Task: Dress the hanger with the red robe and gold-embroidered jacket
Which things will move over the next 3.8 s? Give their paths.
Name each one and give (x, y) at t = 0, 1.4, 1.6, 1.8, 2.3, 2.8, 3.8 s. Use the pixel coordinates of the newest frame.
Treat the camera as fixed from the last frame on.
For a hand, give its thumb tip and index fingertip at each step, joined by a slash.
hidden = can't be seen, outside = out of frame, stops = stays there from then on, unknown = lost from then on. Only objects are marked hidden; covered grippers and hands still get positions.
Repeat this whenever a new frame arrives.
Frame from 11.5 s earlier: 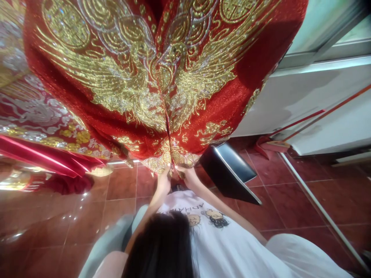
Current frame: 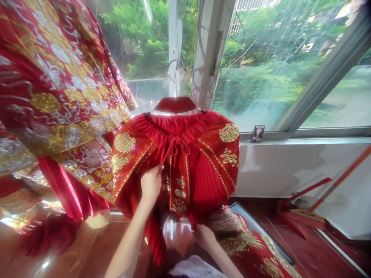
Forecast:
left hand: (161, 168)/(163, 167) (181, 188)/(180, 185) (172, 165)/(174, 161) (170, 167)/(170, 170) (174, 170)/(178, 169) (156, 160)/(159, 155) (115, 123)/(117, 124)
right hand: (193, 226)/(193, 222) (187, 173)/(178, 167) (184, 182)/(179, 177) (177, 175)/(174, 175) (179, 178)/(181, 187) (203, 187)/(203, 194) (224, 125)/(226, 127)

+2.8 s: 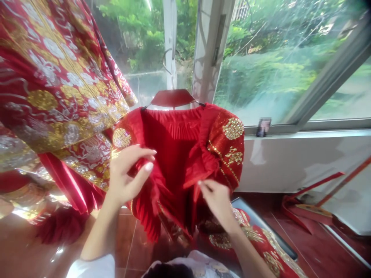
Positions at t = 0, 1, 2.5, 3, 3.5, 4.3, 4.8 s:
red pleated robe skirt: (177, 166) (175, 166) (171, 202) (160, 215) (172, 195) (174, 171) (180, 174)
black hanger with reddish-brown top: (173, 97) (173, 97) (168, 97) (160, 100) (169, 101) (172, 100) (168, 97)
left hand: (149, 155)/(153, 150) (109, 119)/(112, 120) (121, 169)/(125, 169) (109, 178)/(114, 175) (124, 146)/(121, 149) (124, 95)/(118, 92) (221, 105)/(213, 102)
right hand: (201, 182)/(201, 188) (222, 118)/(225, 120) (237, 136)/(198, 155) (191, 155)/(189, 166) (239, 121)/(245, 141) (232, 120)/(240, 132) (233, 114)/(237, 130)

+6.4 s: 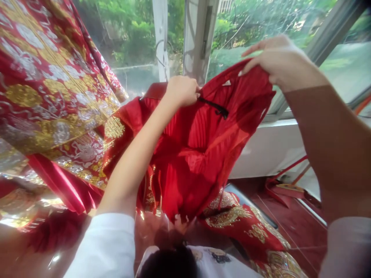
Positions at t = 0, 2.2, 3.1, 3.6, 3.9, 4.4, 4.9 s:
red pleated robe skirt: (184, 154) (172, 156) (175, 151) (174, 152) (171, 156) (172, 156) (177, 154)
black hanger with reddish-brown top: (161, 90) (163, 92) (169, 90) stops
left hand: (197, 96)/(197, 92) (121, 96)/(121, 112) (136, 103)/(128, 117) (135, 104)/(135, 113) (131, 102)/(130, 112) (138, 109)/(131, 119) (139, 112)/(135, 113)
right hand: (235, 69)/(238, 60) (164, 90)/(169, 93) unknown

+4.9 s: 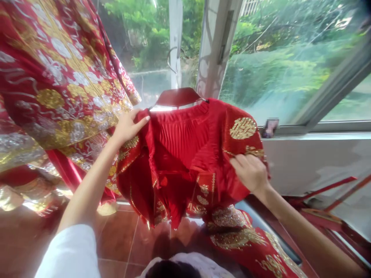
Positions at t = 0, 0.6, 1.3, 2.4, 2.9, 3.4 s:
red pleated robe skirt: (183, 162) (179, 161) (178, 160) (179, 157) (174, 164) (173, 164)
black hanger with reddish-brown top: (178, 97) (177, 97) (177, 97) (167, 93) stops
left hand: (147, 117)/(144, 117) (137, 126)/(131, 111) (121, 174)/(121, 167) (198, 101)/(210, 90) (194, 98)/(212, 93) (197, 102)/(206, 103)

